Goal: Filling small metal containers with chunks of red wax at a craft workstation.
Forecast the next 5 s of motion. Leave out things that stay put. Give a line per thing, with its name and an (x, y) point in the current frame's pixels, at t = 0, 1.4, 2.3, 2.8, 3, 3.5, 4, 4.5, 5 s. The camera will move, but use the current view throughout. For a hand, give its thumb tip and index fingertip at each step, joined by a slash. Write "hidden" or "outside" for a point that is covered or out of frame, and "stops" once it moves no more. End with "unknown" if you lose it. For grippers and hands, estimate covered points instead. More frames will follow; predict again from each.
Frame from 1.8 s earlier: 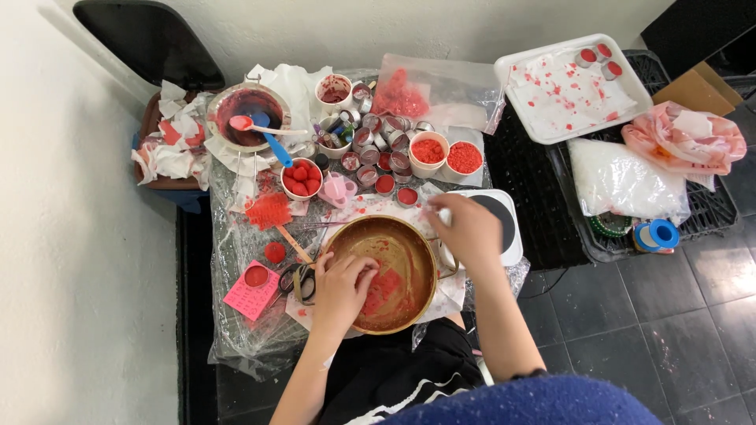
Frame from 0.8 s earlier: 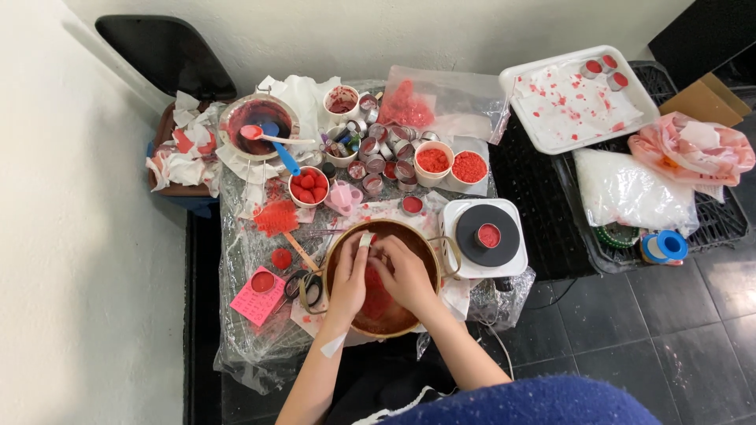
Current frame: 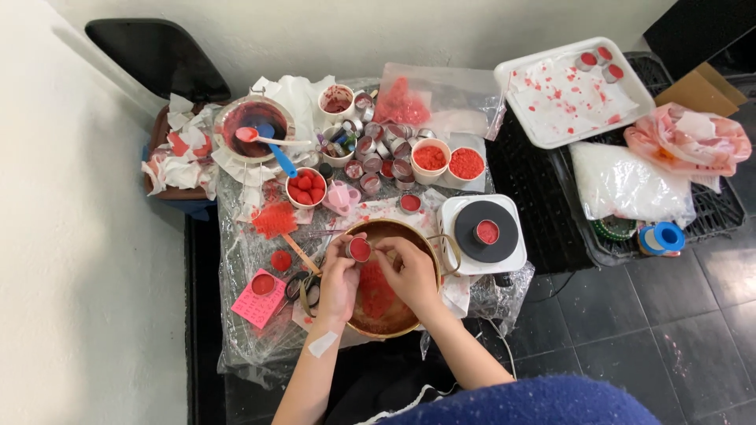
small metal tin of red wax: (358, 249) (361, 251) (357, 258) (357, 284) (363, 286) (384, 258) (375, 241) (363, 218) (354, 209)
thin wooden stick: (380, 250) (375, 244) hidden hidden hidden hidden hidden hidden (372, 212)
left hand: (351, 261)/(351, 236) (360, 251)/(363, 237) (344, 251)/(363, 246) (342, 279)/(363, 274) (349, 282)/(371, 276) (390, 265)/(390, 256) (373, 235)/(373, 225) (351, 213)/(361, 216) (336, 209)/(351, 201)
right hand: (377, 254)/(380, 244) (380, 256)/(378, 250) (374, 257)/(369, 247) (372, 283)/(364, 271) (379, 287)/(370, 274) (402, 266)/(396, 255) (392, 243)/(383, 229) (381, 227)/(383, 220) (379, 220)/(374, 209)

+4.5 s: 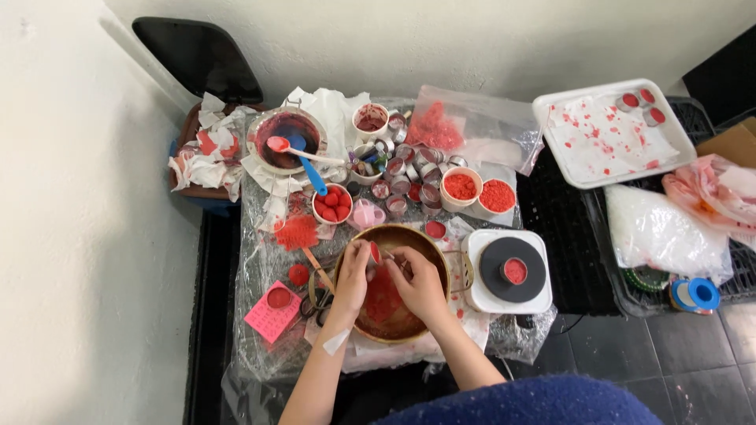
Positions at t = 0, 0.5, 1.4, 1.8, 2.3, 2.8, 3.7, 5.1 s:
small metal tin of red wax: (372, 254) (364, 243) (361, 237) (367, 235) (367, 236) (374, 239) (375, 241) (361, 238)
left hand: (361, 246)/(370, 249) (346, 240)/(362, 233) (359, 240)/(362, 226) (368, 239)/(371, 226) (368, 238)/(371, 228) (374, 239)/(378, 228) (370, 239)/(379, 229) (358, 242)/(361, 226)
right hand: (389, 264)/(392, 256) (388, 257)/(384, 245) (382, 258)/(377, 246) (385, 251)/(383, 242) (387, 248)/(385, 242) (391, 245)/(388, 238) (391, 244)/(387, 237) (385, 253)/(379, 237)

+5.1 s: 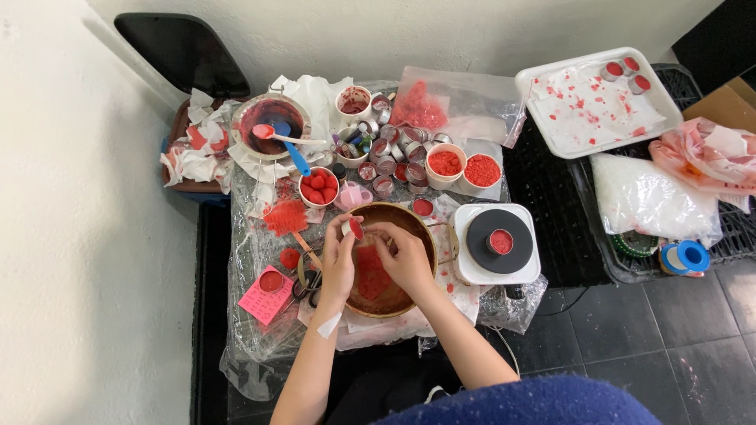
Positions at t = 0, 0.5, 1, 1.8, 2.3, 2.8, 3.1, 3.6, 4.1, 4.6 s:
left hand: (350, 232)/(352, 215) (359, 231)/(363, 214) (362, 231)/(365, 222) (353, 233)/(366, 229) (353, 230)/(364, 222) (356, 236)/(351, 212) (361, 240)/(358, 217) (367, 240)/(367, 221) (341, 229)/(356, 219) (345, 229)/(366, 234)
right hand: (377, 242)/(371, 226) (376, 236)/(375, 228) (379, 234)/(377, 230) (378, 235)/(375, 231) (385, 228)/(379, 207) (375, 239)/(376, 234) (375, 236)/(377, 233) (380, 235)/(379, 229) (377, 235)/(376, 225) (374, 237)/(371, 229)

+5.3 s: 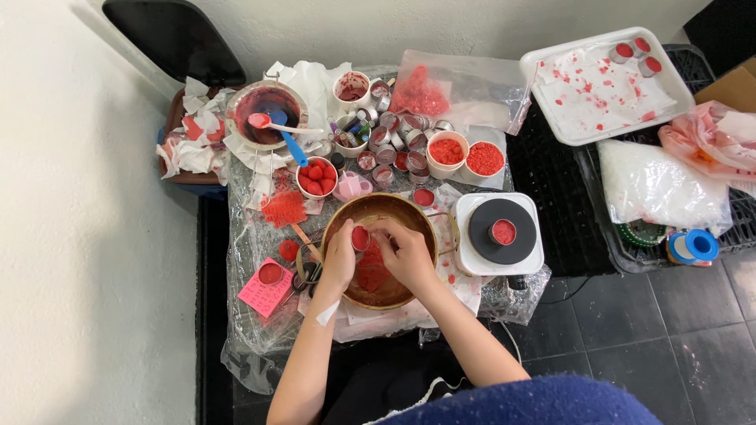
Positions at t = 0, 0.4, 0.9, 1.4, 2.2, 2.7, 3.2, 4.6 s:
left hand: (346, 222)/(366, 229) (351, 224)/(363, 226) (358, 224)/(368, 239) (346, 223)/(362, 242) (355, 217)/(356, 253) (353, 218)/(351, 256) (348, 218)/(375, 236) (355, 221)/(363, 212)

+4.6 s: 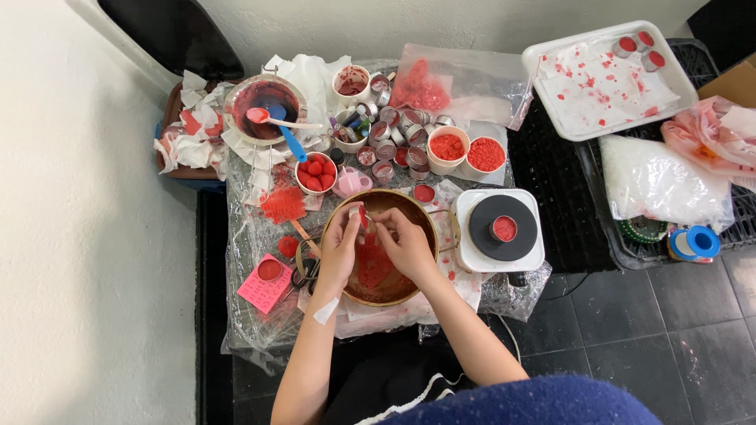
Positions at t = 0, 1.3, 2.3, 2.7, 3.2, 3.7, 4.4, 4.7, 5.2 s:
small metal tin of red wax: (359, 218) (356, 223) (346, 227) (346, 226) (353, 227) (359, 232) stops
left hand: (356, 215)/(363, 206) (340, 214)/(360, 229) (332, 218)/(358, 218) (327, 218)/(359, 222) (342, 213)/(357, 233) (349, 214)/(359, 239) (359, 215)/(350, 248) (353, 214)/(350, 250) (354, 216)/(366, 235)

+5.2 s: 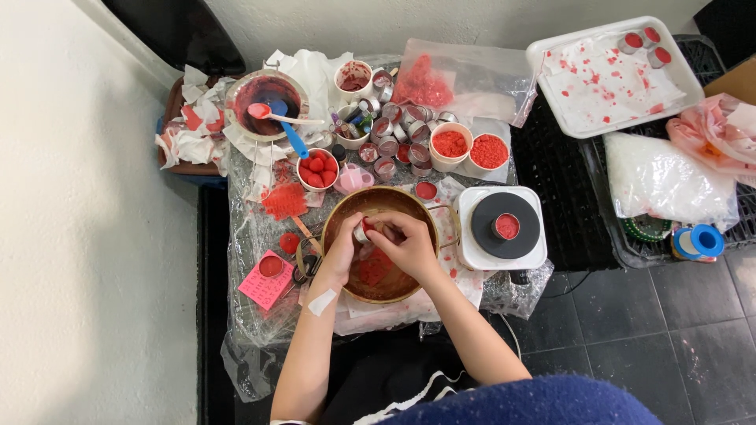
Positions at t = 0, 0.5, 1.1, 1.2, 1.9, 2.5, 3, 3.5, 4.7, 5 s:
small metal tin of red wax: (363, 231) (368, 235) (369, 239) (368, 238) (361, 232) (361, 227) (363, 220) stops
left hand: (357, 214)/(368, 233) (360, 219)/(371, 227) (359, 223)/(371, 227) (357, 222)/(367, 232) (348, 218)/(366, 240) (349, 220)/(369, 225) (358, 222)/(364, 210) (376, 233)/(355, 218) (379, 232)/(365, 203) (374, 231)/(363, 201)
right hand: (371, 234)/(370, 220) (376, 228)/(377, 225) (378, 226)/(379, 219) (381, 223)/(381, 218) stops

